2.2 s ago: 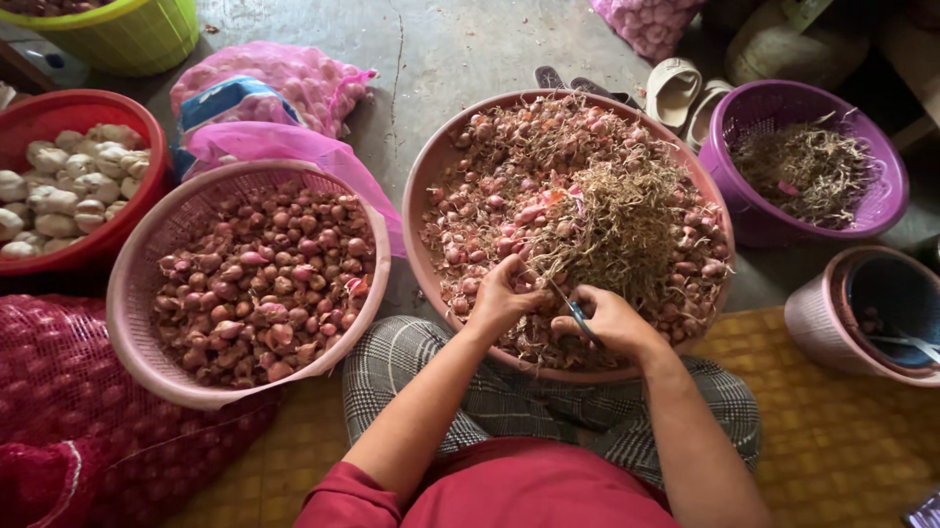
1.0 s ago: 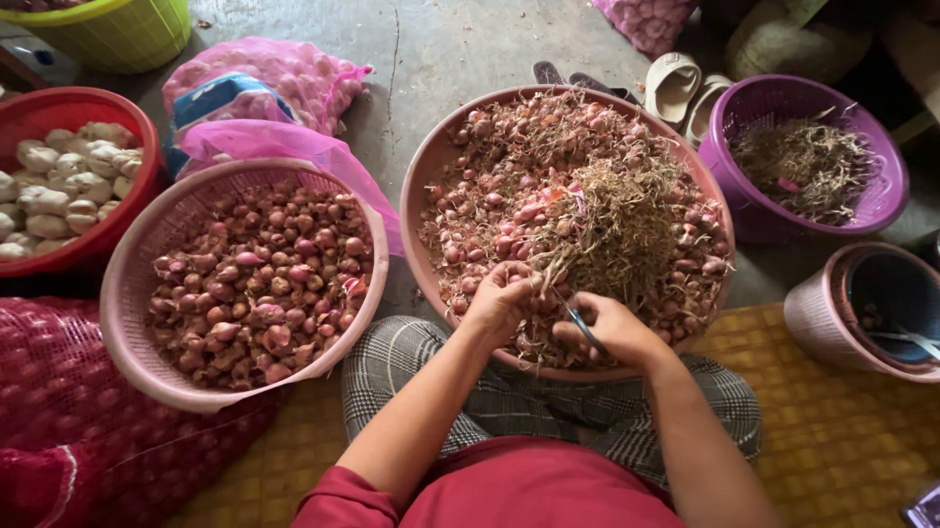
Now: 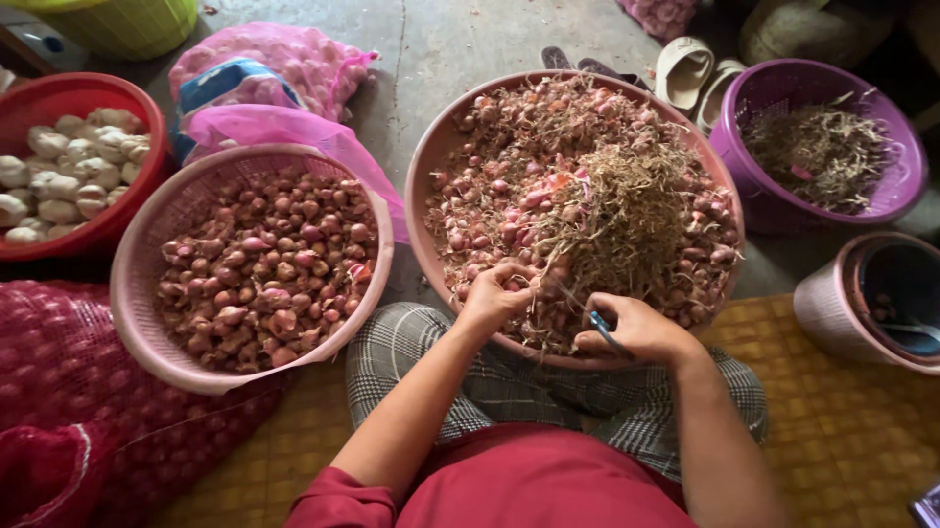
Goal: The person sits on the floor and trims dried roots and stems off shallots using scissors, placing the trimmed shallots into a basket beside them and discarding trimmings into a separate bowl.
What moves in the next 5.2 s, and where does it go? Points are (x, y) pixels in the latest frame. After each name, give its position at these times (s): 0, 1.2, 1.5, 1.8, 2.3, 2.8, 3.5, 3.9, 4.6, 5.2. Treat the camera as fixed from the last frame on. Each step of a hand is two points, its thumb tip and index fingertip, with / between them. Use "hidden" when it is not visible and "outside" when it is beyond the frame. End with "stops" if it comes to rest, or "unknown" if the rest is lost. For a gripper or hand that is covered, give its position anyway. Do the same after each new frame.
blue-handled scissors: (595, 318) (608, 309) (610, 334) (575, 315) (598, 308) (573, 310) (614, 313) (610, 311) (589, 289) (624, 314)
left hand: (540, 288)/(537, 277) (498, 274)/(497, 272) (544, 291)/(529, 284) (547, 294)/(536, 293) (532, 276)/(528, 265) (541, 287)/(537, 282) (558, 264)/(546, 258) (558, 268)/(546, 258) (554, 267)/(550, 276) (574, 285)/(559, 276)
right hand: (582, 345)/(596, 333) (590, 324)/(597, 311) (594, 348)/(601, 338) (563, 331)/(570, 324) (585, 323)/(590, 316) (557, 328)/(566, 317) (596, 324)/(603, 318) (594, 325)/(601, 319) (572, 309)/(582, 298) (611, 333)/(615, 318)

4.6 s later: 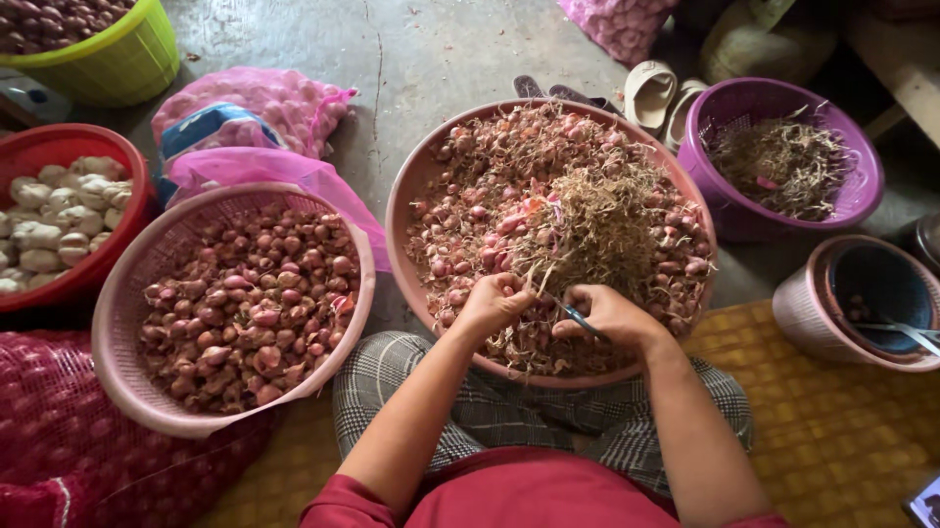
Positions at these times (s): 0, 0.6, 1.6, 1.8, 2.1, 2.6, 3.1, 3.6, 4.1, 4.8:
blue-handled scissors: (570, 311) (605, 334) (644, 275) (602, 219) (645, 188) (665, 225) (614, 292) (567, 284) (593, 282) (581, 302)
left hand: (535, 291)/(532, 300) (555, 308)/(540, 300) (392, 276)/(386, 268) (339, 279)/(297, 248) (380, 268)/(360, 245) (528, 258)/(523, 244) (533, 241)/(527, 233) (544, 262)/(535, 257) (544, 252)/(536, 245) (529, 270)/(526, 263)
right hand: (553, 332)/(563, 320) (593, 354)/(598, 339) (601, 287)/(644, 262) (559, 216)/(619, 187) (591, 205)/(635, 155) (618, 242)/(654, 205) (597, 312)/(605, 302) (553, 295)/(553, 290) (577, 296)/(585, 291) (560, 312)/(576, 304)

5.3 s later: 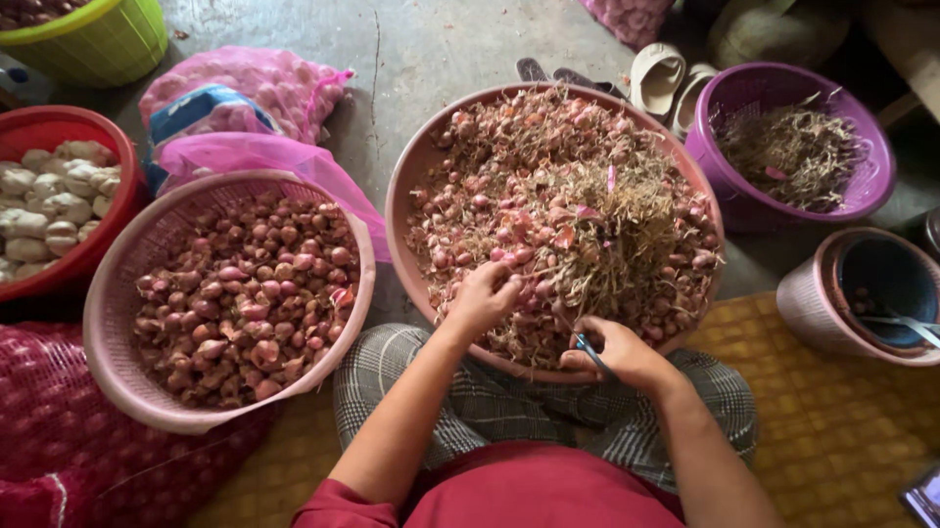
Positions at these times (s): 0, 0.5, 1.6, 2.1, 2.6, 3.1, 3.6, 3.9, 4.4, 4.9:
blue-handled scissors: (580, 342) (571, 327) (570, 308) (570, 347) (553, 329) (578, 320) (554, 329) (545, 319) (566, 334) (556, 330)
left hand: (520, 282)/(512, 279) (512, 279)/(519, 283) (507, 264)/(502, 262) (512, 295)/(504, 281) (520, 302)/(511, 294) (460, 259)/(457, 242) (509, 276)/(499, 273) (505, 278)/(497, 276) (507, 282)/(499, 275) (506, 301)/(510, 296)
right hand: (562, 360)/(573, 349) (551, 341)/(558, 321) (550, 313)/(549, 300) (547, 363)/(558, 360) (531, 347)/(542, 339) (559, 325)/(564, 324) (531, 340)/(541, 339) (519, 324)/(520, 312) (546, 347)/(554, 346) (533, 349)/(545, 339)

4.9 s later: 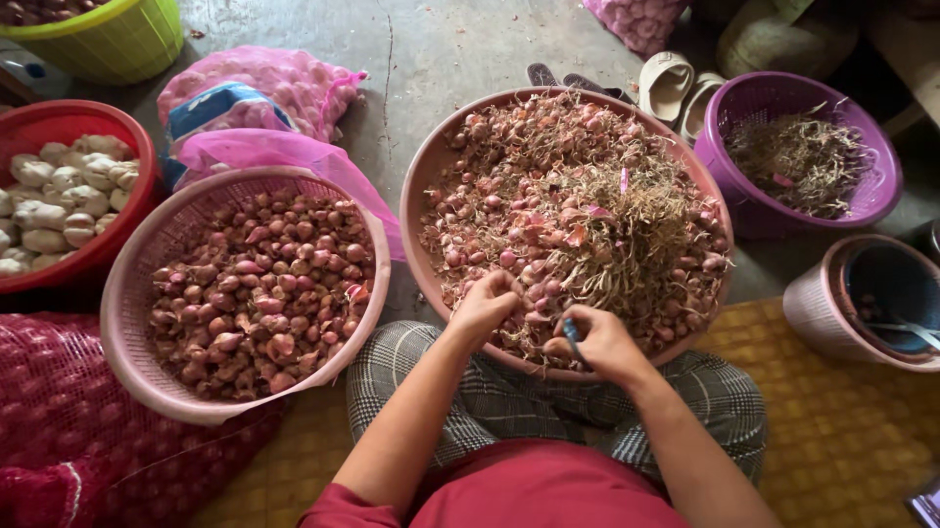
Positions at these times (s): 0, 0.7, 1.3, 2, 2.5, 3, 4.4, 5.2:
blue-handled scissors: (570, 329) (578, 324) (598, 318) (576, 342) (602, 334) (605, 372) (617, 358) (647, 316)
left hand: (520, 299)/(524, 294) (538, 278)/(549, 284) (541, 294)/(530, 296) (549, 311)/(544, 317) (430, 274)/(422, 244) (535, 314)/(530, 307) (565, 312)/(554, 303) (596, 274)/(576, 272)
right hand: (547, 346)/(559, 337) (566, 337)/(566, 334) (583, 330)/(583, 327) (555, 353)/(563, 354) (588, 348)/(589, 339) (594, 389)/(596, 380) (601, 377)/(606, 369) (641, 334)/(628, 322)

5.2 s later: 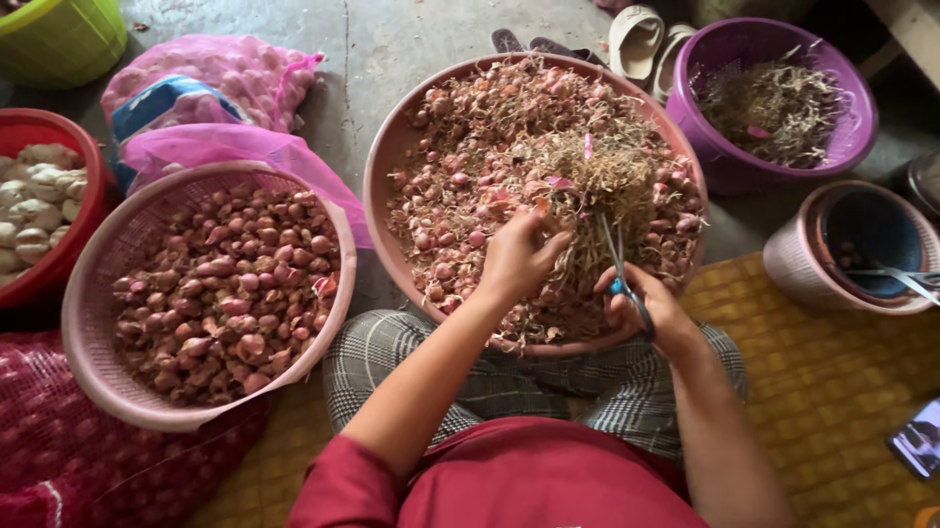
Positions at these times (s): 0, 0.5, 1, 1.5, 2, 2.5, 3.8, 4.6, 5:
blue-handled scissors: (618, 279) (599, 282) (583, 267) (579, 149) (596, 177) (609, 187) (650, 185) (600, 257) (575, 253)
tied bunch of shallots with dried stems: (590, 191) (590, 191) (590, 191) (576, 197) (555, 195) (552, 193) (582, 182) stops
left hand: (566, 241)/(546, 241) (548, 227)/(538, 223) (552, 243)/(545, 228) (322, 242)/(286, 224) (534, 262)/(523, 210) (545, 284)/(539, 231) (541, 193)/(545, 182) (544, 196)/(538, 181) (546, 220)/(532, 219)
right hand: (612, 298)/(601, 287) (589, 300)/(591, 300) (561, 277)/(566, 274) (560, 191)/(595, 146) (599, 180)/(589, 142) (606, 197)/(595, 155) (616, 203)/(649, 160) (585, 271)/(594, 251) (563, 269)/(566, 252)

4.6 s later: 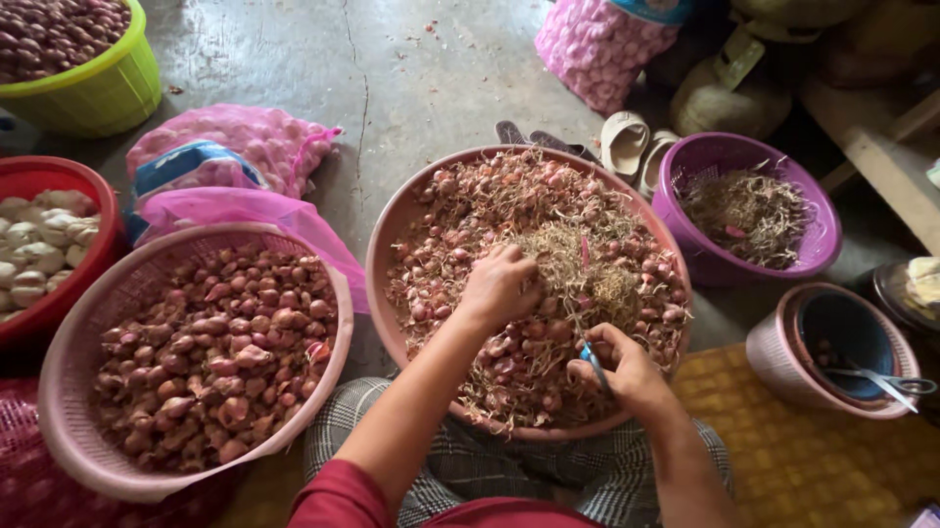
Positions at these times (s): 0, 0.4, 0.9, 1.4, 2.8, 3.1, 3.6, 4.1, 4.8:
blue-handled scissors: (587, 353) (563, 348) (585, 357) (574, 361) (604, 380) (608, 388) (598, 364) (600, 363) (561, 380)
left hand: (535, 288)/(530, 274) (536, 313)/(523, 311) (535, 297)/(532, 298) (536, 304)/(528, 302) (563, 346)/(550, 328) (549, 329)/(548, 330) (519, 331)/(523, 321) (494, 322)/(492, 320) (541, 358)/(523, 354)
right hand: (572, 366)/(581, 347) (551, 364)/(554, 346) (567, 374)/(579, 345) (563, 378)/(571, 363) (593, 397)/(600, 385) (599, 404)/(600, 391) (590, 390)/(591, 363) (588, 386)/(589, 372) (551, 395)/(553, 393)

